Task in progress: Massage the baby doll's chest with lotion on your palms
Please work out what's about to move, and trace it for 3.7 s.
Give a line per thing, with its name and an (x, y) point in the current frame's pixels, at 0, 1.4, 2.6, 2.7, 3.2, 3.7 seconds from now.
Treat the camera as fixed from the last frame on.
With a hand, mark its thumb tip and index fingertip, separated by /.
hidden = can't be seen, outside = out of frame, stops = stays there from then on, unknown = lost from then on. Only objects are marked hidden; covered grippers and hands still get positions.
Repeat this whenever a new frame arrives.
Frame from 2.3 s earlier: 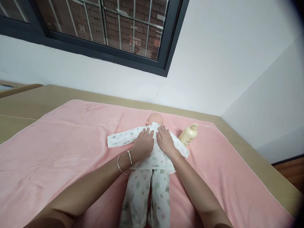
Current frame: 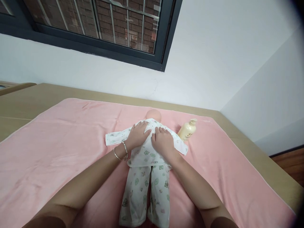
right hand: (154, 134)/(155, 127) (154, 134)/(155, 128) (158, 131)/(158, 125) (157, 132)/(158, 127) (156, 129)/(157, 119) (149, 136)/(147, 128)

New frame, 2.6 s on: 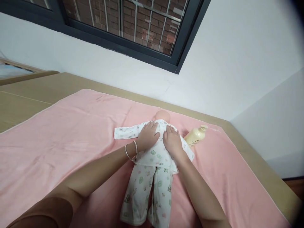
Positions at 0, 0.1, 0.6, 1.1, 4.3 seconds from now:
left hand: (157, 132)/(158, 124) (156, 132)/(158, 124) (155, 130)/(157, 125) (154, 129)/(156, 124) (176, 133)/(175, 124)
right hand: (166, 132)/(166, 126) (165, 133)/(166, 128) (165, 130)/(167, 120) (157, 136)/(156, 127) unknown

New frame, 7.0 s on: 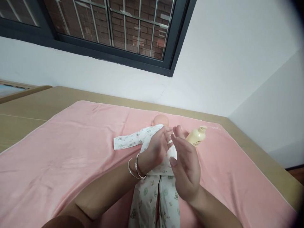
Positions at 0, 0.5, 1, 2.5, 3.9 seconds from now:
right hand: (172, 156)/(174, 138) (181, 142)/(172, 129) (189, 158)/(186, 130) outside/(157, 165) (164, 138)/(164, 131)

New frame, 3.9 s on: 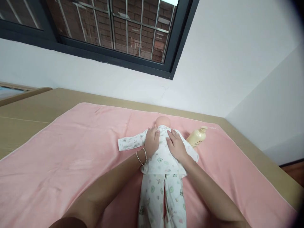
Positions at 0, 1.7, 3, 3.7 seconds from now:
left hand: (158, 131)/(161, 129) (161, 137)/(162, 131) stops

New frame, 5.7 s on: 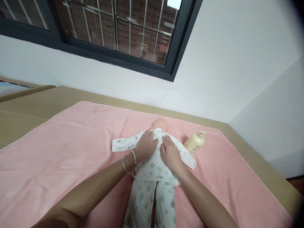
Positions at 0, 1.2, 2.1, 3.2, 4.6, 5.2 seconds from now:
right hand: (163, 144)/(162, 136) (161, 146)/(161, 136) (163, 146)/(162, 139) (163, 142)/(163, 133) (162, 150)/(162, 140) (160, 151)/(161, 141)

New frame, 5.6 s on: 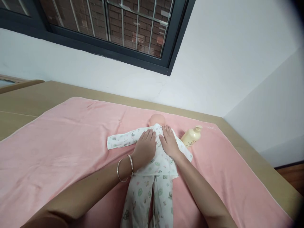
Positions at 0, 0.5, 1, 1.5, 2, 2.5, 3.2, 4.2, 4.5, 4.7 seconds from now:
left hand: (155, 142)/(155, 133) (152, 133)/(152, 126) (149, 134)/(152, 129) (150, 137)/(152, 129) (150, 139)/(153, 129) (149, 135)/(153, 129) (148, 134)/(151, 127) (152, 137)/(154, 130) (190, 145)/(193, 141) (189, 118)/(194, 122)
right hand: (160, 135)/(163, 127) (163, 135)/(161, 128) (167, 134)/(164, 129) (156, 138)/(155, 128) (156, 138)/(156, 128) (154, 140)/(153, 130) (155, 141)/(157, 128) (170, 133)/(169, 123) (202, 128)/(196, 124) (200, 129)/(195, 127)

